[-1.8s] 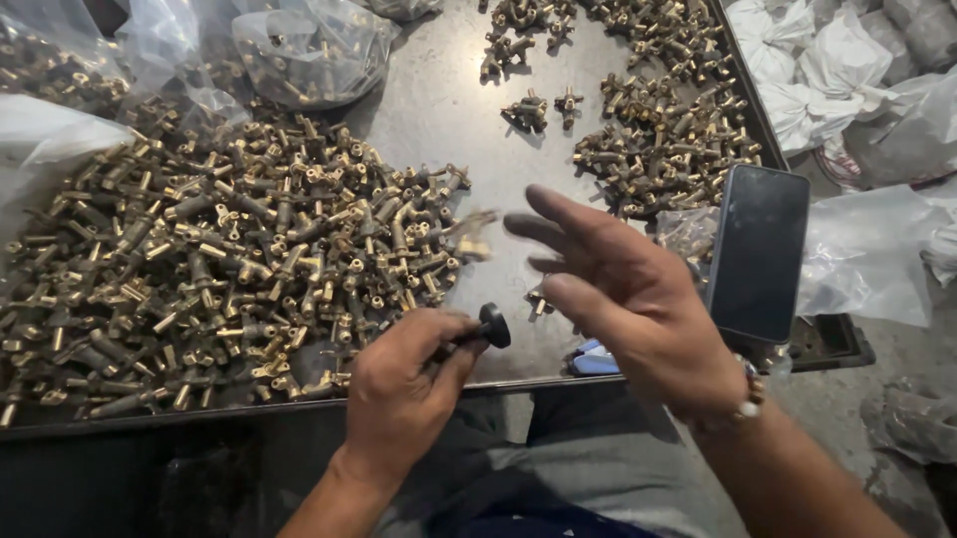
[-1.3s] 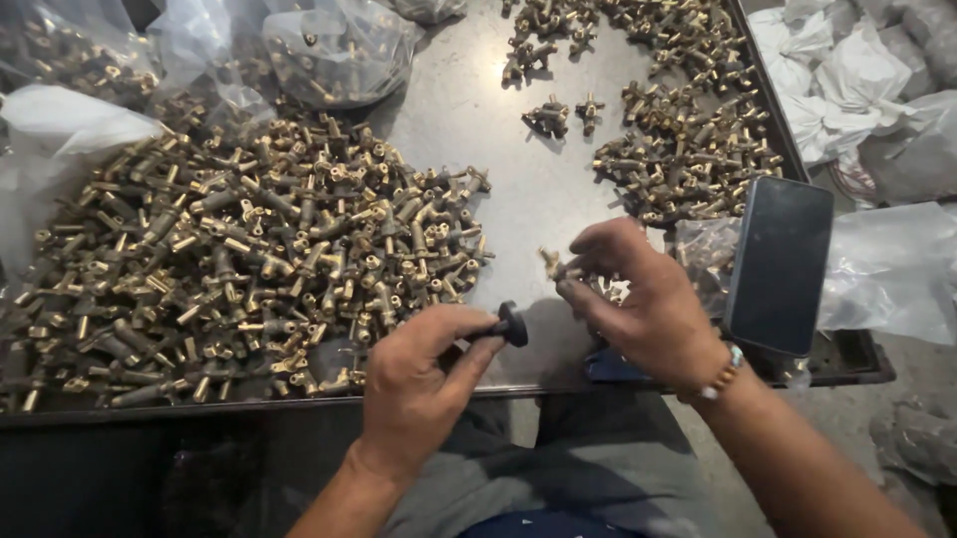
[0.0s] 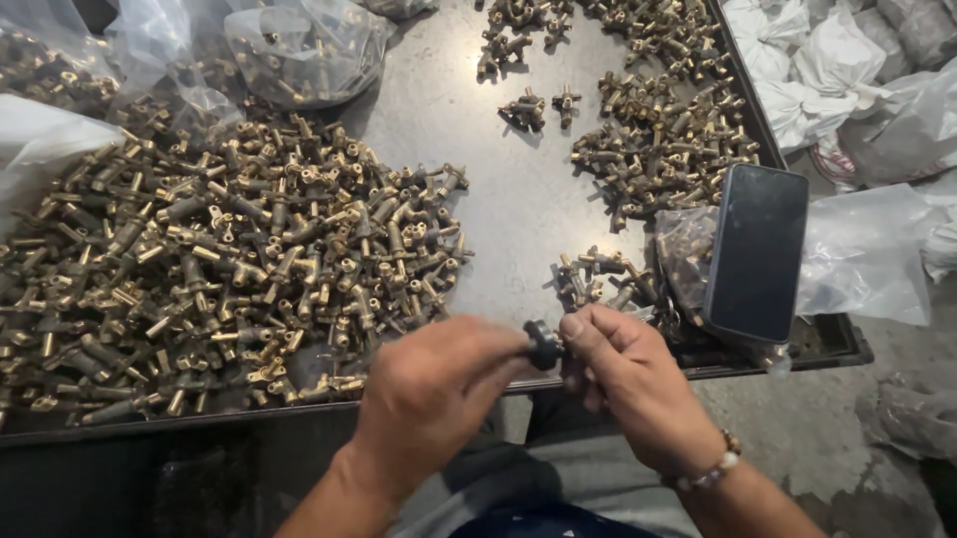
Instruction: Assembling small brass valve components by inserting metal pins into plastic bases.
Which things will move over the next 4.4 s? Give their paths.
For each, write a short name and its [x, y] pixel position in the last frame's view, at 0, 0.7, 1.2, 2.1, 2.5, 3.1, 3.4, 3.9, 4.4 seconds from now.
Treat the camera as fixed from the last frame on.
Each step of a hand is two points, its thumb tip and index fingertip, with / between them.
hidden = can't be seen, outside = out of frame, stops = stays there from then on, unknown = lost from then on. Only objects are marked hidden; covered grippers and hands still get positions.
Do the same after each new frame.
black knob-shaped tool: [540, 345] [503, 337] [508, 313] [521, 344] [515, 342] [487, 334] [493, 326] [520, 322] [530, 358]
brass valve: hidden [580, 283] [545, 324] [551, 342] [553, 337] hidden hidden hidden hidden
brass valve: hidden hidden hidden hidden hidden [597, 257] [562, 273] [550, 335] [554, 357]
left hand: [520, 364]/[519, 341] [492, 354]/[482, 333] [493, 330]/[494, 307] [499, 351]/[506, 333] [497, 358]/[494, 335] [473, 351]/[462, 335] [475, 341]/[468, 321] [504, 340]/[504, 313] [510, 372]/[514, 350]
right hand: [571, 323]/[565, 355] [569, 298]/[592, 287] [551, 341]/[546, 317] [557, 360]/[553, 334] [568, 336]/[554, 334] [607, 271]/[606, 256] [568, 281]/[564, 265] [564, 334]/[543, 335] [557, 376]/[546, 358]

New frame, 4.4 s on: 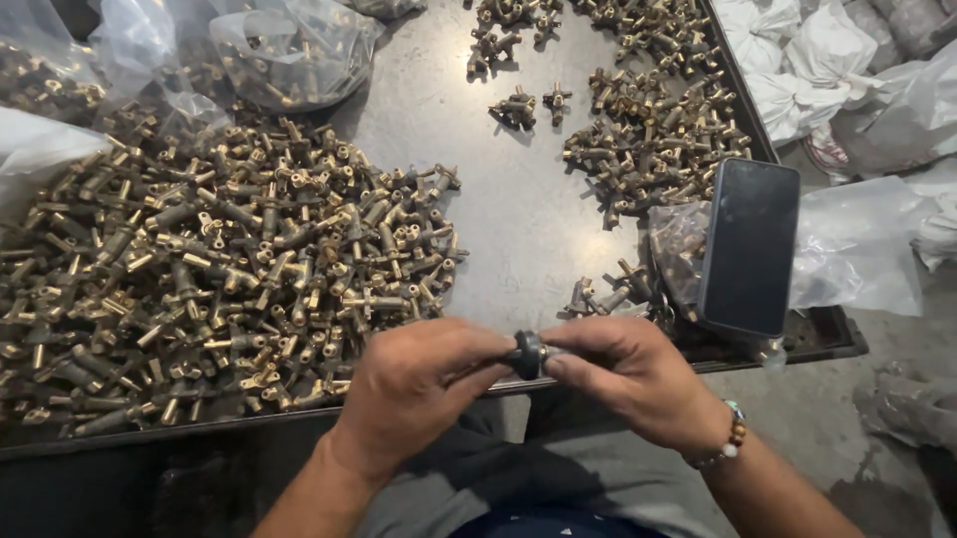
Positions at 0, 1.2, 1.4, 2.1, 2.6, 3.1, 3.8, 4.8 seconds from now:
black knob-shaped tool: [525, 354] [470, 310] [471, 320] [485, 327] [487, 321] [509, 323] [511, 335] [456, 302]
brass valve: [550, 353] [475, 236] [330, 303] hidden hidden hidden hidden hidden
brass valve: hidden hidden hidden [578, 279] [563, 277] [540, 323] [546, 330] hidden
handful of brass valves: [624, 152] [624, 152] [624, 152] [624, 152] [624, 152] [624, 152] [624, 152] [614, 117]
left hand: [505, 369]/[508, 346] [452, 334]/[442, 307] [458, 340]/[447, 318] [474, 345]/[464, 324] [473, 338]/[462, 318] [493, 337]/[491, 316] [487, 337]/[497, 321] [442, 325]/[434, 301]
right hand: [553, 371]/[542, 354] [557, 256]/[531, 230] [511, 291]/[475, 208] [563, 300]/[572, 265] [550, 294]/[578, 282] [562, 328]/[540, 305] [555, 353]/[550, 329] [582, 89]/[637, 37]

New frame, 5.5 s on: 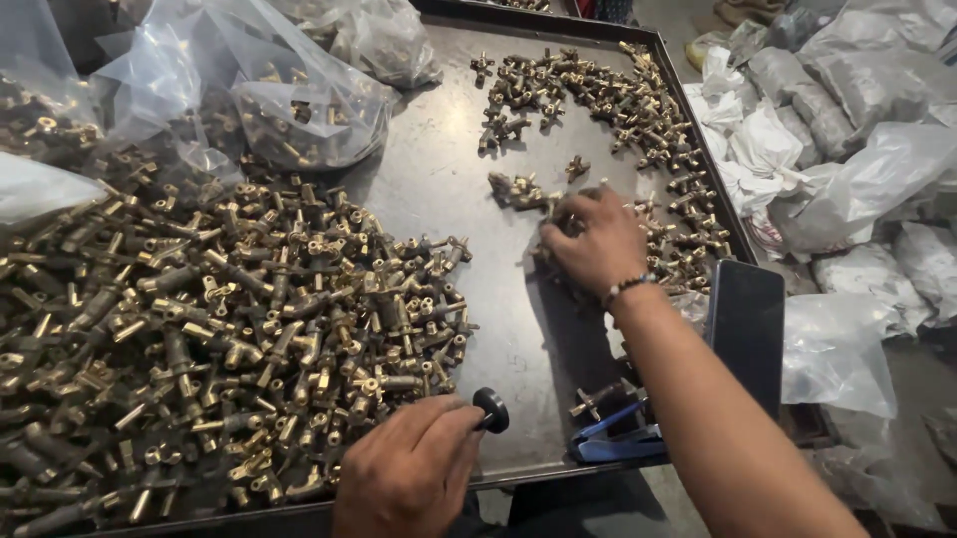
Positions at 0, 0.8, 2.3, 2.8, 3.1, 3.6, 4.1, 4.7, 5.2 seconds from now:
black knob-shaped tool: [489, 409] [485, 417] [545, 439] [575, 448] [585, 454] [557, 457] [489, 438] [510, 438] [533, 437]
handful of brass valves: [580, 247] [585, 342] stops
small cluster of brass valves: [517, 191] [484, 185] hidden hidden hidden hidden hidden hidden hidden
brass valve: hidden hidden [581, 408] [586, 420] [590, 436] [573, 448] hidden hidden hidden
brass valve: hidden hidden hidden hidden hidden hidden hidden [557, 395] [551, 417]
left hand: [476, 436]/[472, 412] [472, 446]/[466, 419] [523, 458]/[522, 433] [555, 464]/[554, 441] [558, 472]/[565, 447] [536, 475]/[536, 446] [471, 464]/[466, 442] [494, 462]/[487, 438] [516, 454]/[516, 427]
right hand: [545, 231]/[559, 219] [483, 201]/[469, 174] [590, 401]/[589, 393] [621, 391]/[595, 423] [606, 399]/[585, 430] [585, 436]/[575, 457] [527, 384]/[525, 332] [563, 426]/[578, 396] [578, 432]/[568, 410]

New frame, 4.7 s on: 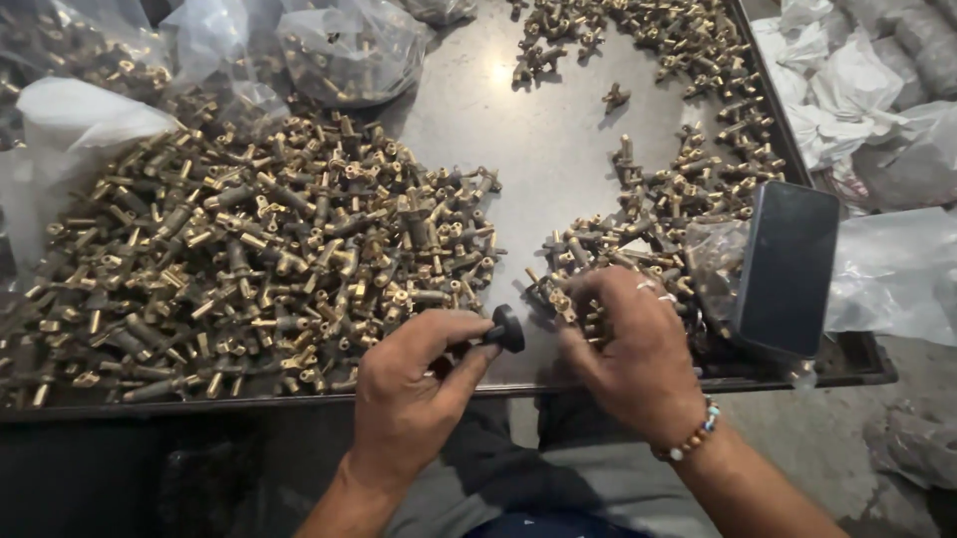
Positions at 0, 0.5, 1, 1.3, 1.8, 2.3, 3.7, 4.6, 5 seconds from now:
black knob-shaped tool: [505, 329] [525, 326] [527, 346] [518, 317] [479, 325] [507, 325] [504, 339] [514, 343] [548, 334]
brass valve: [558, 299] [553, 322] [554, 346] [547, 315] hidden hidden hidden hidden hidden
brass valve: hidden hidden hidden hidden [522, 315] [551, 324] [462, 246] hidden hidden
brass valve: hidden hidden hidden hidden hidden hidden hidden [569, 259] [578, 328]
left hand: [490, 350]/[483, 328] [508, 341]/[509, 316] [509, 355]/[516, 334] [494, 341]/[489, 315] [462, 345]/[455, 323] [488, 341]/[485, 318] [487, 361]/[481, 337] [496, 357]/[491, 337] [522, 352]/[526, 327]
right hand: [563, 329]/[577, 300] [578, 336]/[570, 317] [571, 362]/[568, 341] [560, 307]/[548, 302] [520, 331]/[516, 302] [565, 328]/[556, 315] [546, 274]/[528, 217] [575, 280]/[579, 273] [614, 299]/[591, 316]

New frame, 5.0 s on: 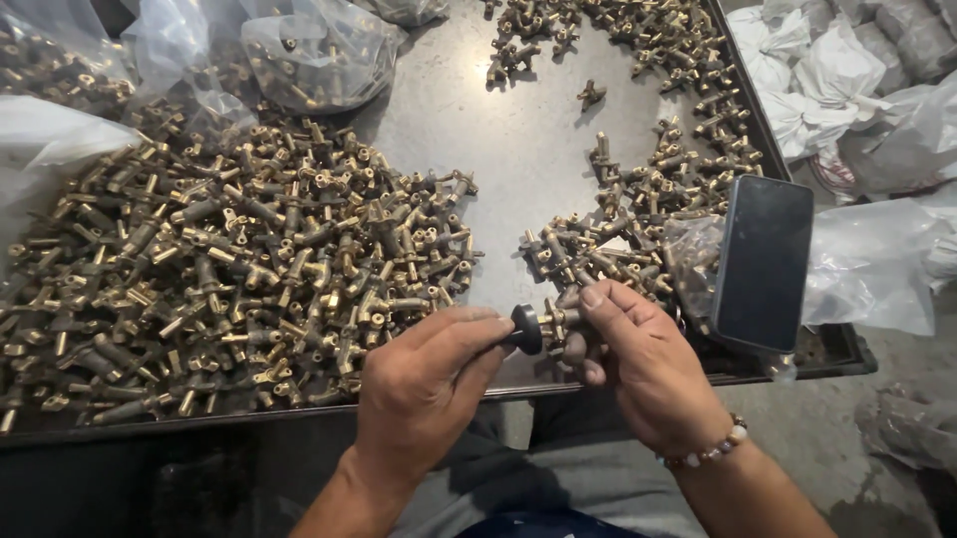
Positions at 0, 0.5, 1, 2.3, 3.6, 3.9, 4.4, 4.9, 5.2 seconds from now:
black knob-shaped tool: [525, 330] [513, 343] [524, 339] [493, 310] [469, 318] [480, 336] [490, 337] [506, 323] [514, 331]
brass valve: [559, 323] [542, 346] [556, 334] hidden hidden hidden hidden hidden hidden
brass valve: hidden hidden hidden [551, 302] [553, 276] hidden hidden hidden hidden
brass valve: hidden hidden hidden hidden hidden hidden [550, 306] [566, 327] [546, 336]
left hand: [500, 349]/[502, 324] [491, 349]/[497, 338] [498, 355]/[498, 334] [475, 327]/[468, 305] [456, 340]/[442, 318] [466, 357]/[456, 335] [476, 356]/[466, 339] [491, 338]/[484, 319] [497, 347]/[498, 325]
right hand: [594, 292]/[573, 310] [568, 341]/[555, 333] [567, 318]/[562, 347] [564, 306]/[558, 289] [571, 283]/[558, 301] [545, 316]/[535, 269] [543, 323]/[547, 295] [556, 340]/[562, 309] [556, 356]/[543, 311]

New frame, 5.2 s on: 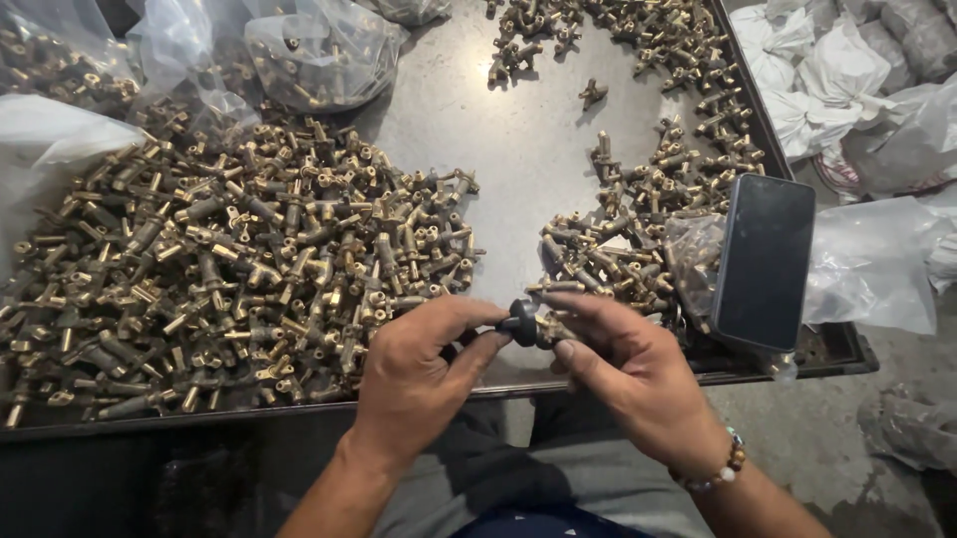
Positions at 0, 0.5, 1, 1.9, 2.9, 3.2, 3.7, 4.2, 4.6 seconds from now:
black knob-shaped tool: [520, 323] [532, 350] [545, 353] [491, 329] [522, 343] [535, 346] [462, 310] [480, 324] [493, 317]
brass valve: [552, 329] [560, 349] [570, 354] hidden hidden hidden hidden hidden hidden
brass valve: hidden hidden hidden [567, 278] [554, 345] [564, 340] [551, 252] hidden hidden
brass valve: hidden hidden hidden hidden hidden hidden hidden [549, 241] [542, 286]
left hand: [503, 339]/[504, 317] [512, 363]/[513, 337] [512, 373]/[525, 348] [479, 348]/[472, 326] [505, 358]/[507, 330] [506, 363]/[509, 338] [447, 335]/[434, 315] [468, 345]/[456, 324] [475, 337]/[471, 317]
right hand: [562, 349]/[549, 304] [565, 366]/[558, 341] [583, 351]/[568, 348] [563, 294]/[571, 278] [567, 356]/[568, 342] [583, 338]/[581, 333] [564, 255]/[560, 250] [571, 257]/[532, 243] [551, 306]/[547, 283]

